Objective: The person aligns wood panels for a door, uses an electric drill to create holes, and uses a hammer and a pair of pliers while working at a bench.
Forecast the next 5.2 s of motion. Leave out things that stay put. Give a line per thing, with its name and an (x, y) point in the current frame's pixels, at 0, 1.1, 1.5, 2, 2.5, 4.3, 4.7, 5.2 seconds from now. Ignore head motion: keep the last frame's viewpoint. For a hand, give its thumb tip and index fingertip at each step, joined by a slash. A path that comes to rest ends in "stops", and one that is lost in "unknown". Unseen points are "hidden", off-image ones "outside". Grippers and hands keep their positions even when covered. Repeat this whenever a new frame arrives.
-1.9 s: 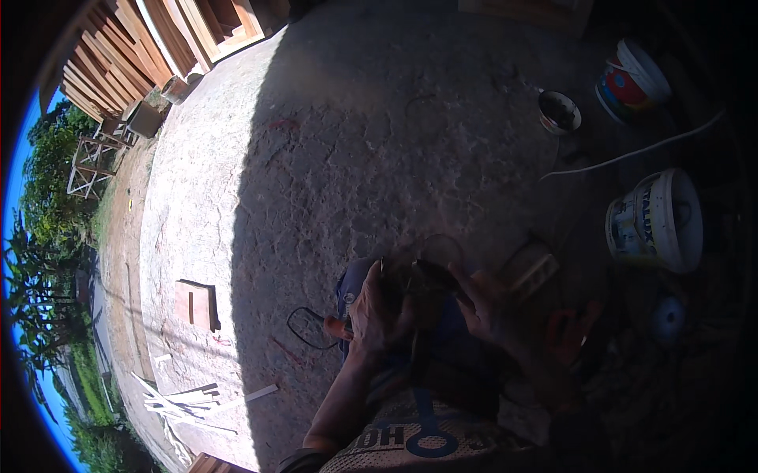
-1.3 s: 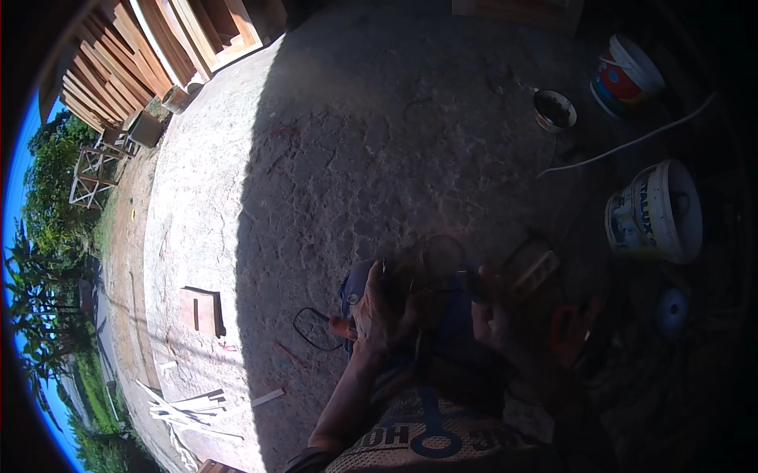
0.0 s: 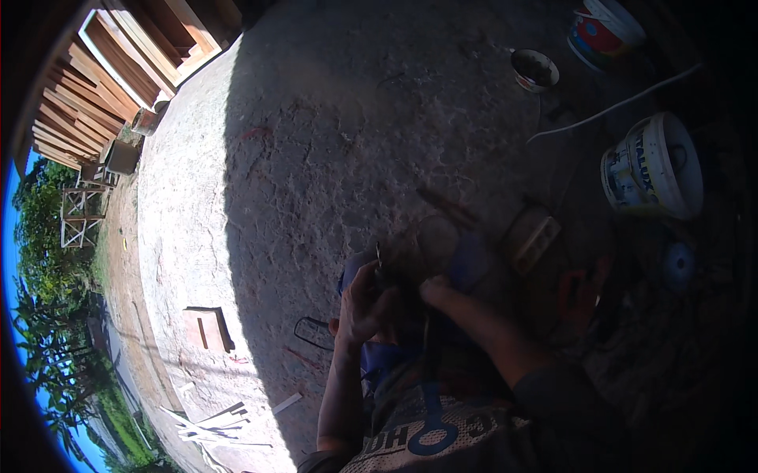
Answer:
orange electric drill: (386, 303) (355, 321) (350, 337) (342, 371) (343, 412) hidden hidden hidden
left hand: (389, 295)/(379, 272) (334, 297)/(340, 298) (330, 317)/(336, 317) (317, 350)/(321, 347) (331, 385)/(326, 371) outside unknown
right hand: (422, 294)/(421, 292) (533, 266)/(538, 273) (537, 239)/(538, 237) (524, 246)/(523, 236) (523, 250)/(525, 244) unknown

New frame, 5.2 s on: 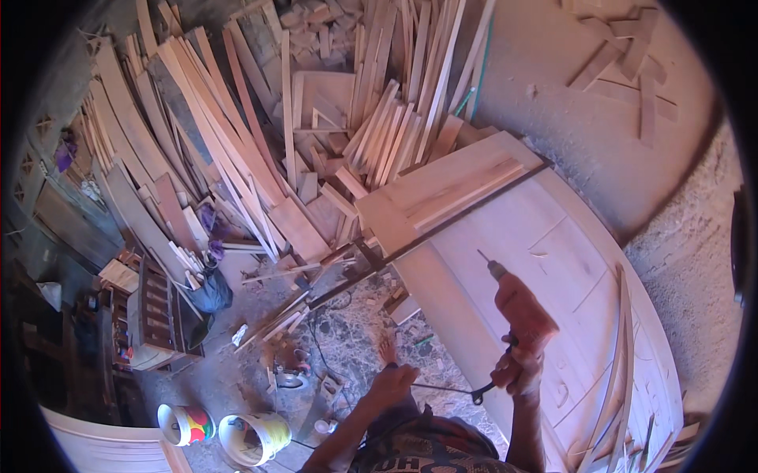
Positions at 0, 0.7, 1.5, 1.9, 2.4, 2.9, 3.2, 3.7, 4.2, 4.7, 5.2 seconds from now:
orange electric drill: (525, 313) (443, 192) (395, 142) (394, 150) (393, 155) (391, 154) (390, 154) (394, 158) (394, 159) stops
left hand: (418, 375)/(414, 377) (408, 295)/(407, 297) (385, 125)/(396, 140) (382, 133)/(396, 149) (382, 140)/(394, 155) (380, 141)/(393, 156) (379, 140)/(392, 156) (384, 143)/(396, 159) (383, 145)/(394, 160) stops
right hand: (520, 350)/(513, 337) (449, 216)/(452, 213) (389, 144)/(401, 153) (385, 144)/(400, 156) (385, 148)/(399, 156) (383, 146)/(402, 166) (381, 148)/(399, 165) (387, 157)/(399, 166) (385, 158)/(399, 167) (384, 161)/(400, 170) (383, 164)/(400, 173)

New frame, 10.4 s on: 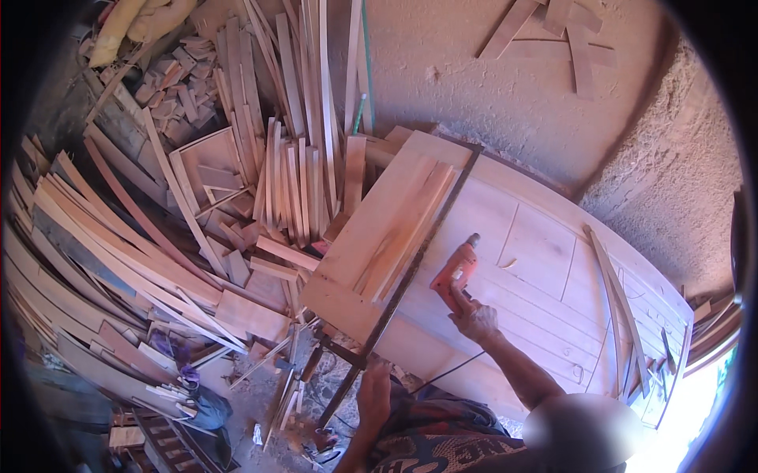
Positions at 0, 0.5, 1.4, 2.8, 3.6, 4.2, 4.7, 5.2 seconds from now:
pair of pliers: hidden hidden outside outside outside outside outside (529, 355)
left hand: (385, 377)/(384, 366) (397, 390)/(393, 381) outside outside outside outside outside outside
right hand: (452, 319)/(454, 283) (469, 304)/(472, 277) (434, 283)/(429, 260) outside/(449, 470) outside outside outside (520, 385)/(526, 373)

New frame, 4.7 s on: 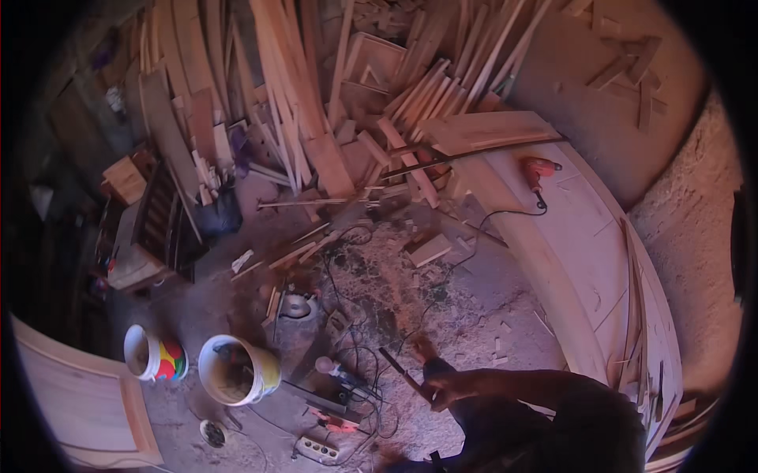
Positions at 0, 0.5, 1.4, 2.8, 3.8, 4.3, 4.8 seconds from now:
pair of pliers: (406, 376) (560, 252) (574, 275) (574, 275) hidden hidden hidden
hammer with green handle: (654, 404) (654, 404) (654, 404) (636, 263) (459, 91) (459, 86) (469, 82)
left hand: (396, 440)/(393, 440) (393, 362)/(392, 362) (400, 369)/(395, 371) (382, 357)/(381, 361) (361, 343)/(356, 344) (353, 354)/(348, 353) (349, 342)/(350, 348)
right hand: (432, 412)/(426, 401) (544, 282)/(549, 281) (627, 434)/(639, 430) (615, 306)/(617, 300) (461, 139)/(461, 120) (459, 132)/(459, 114) (463, 136)/(465, 117)

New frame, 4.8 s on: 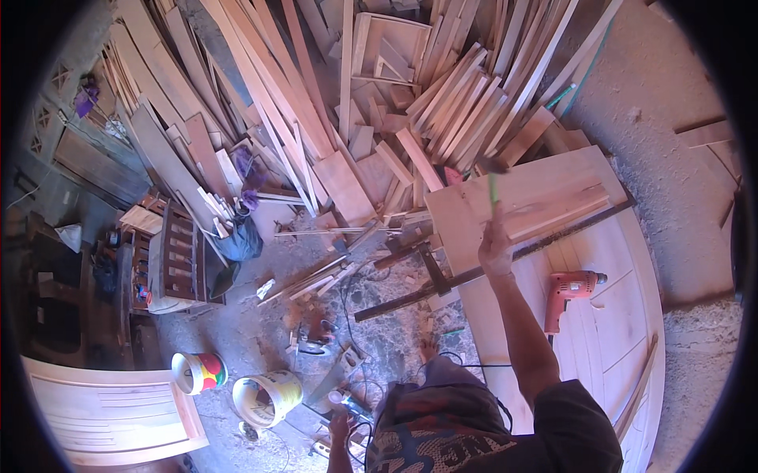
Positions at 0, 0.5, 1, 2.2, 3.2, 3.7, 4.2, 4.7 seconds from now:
hammer with green handle: (494, 186) (474, 195) (494, 177) (475, 194) (477, 193) (475, 196) (447, 290) (401, 405)
left hand: (343, 412)/(346, 411) (349, 413)/(351, 412) (352, 412)/(355, 412) (359, 415)/(358, 413) (371, 421)/(370, 422) (380, 419)/(378, 419) (380, 434)/(381, 432) outside
right hand: (484, 230)/(491, 202) (485, 228)/(487, 201) (491, 223)/(495, 193) (487, 225)/(486, 199) (484, 225)/(485, 200) (488, 226)/(484, 201) (446, 314)/(449, 303) (414, 407)/(418, 395)

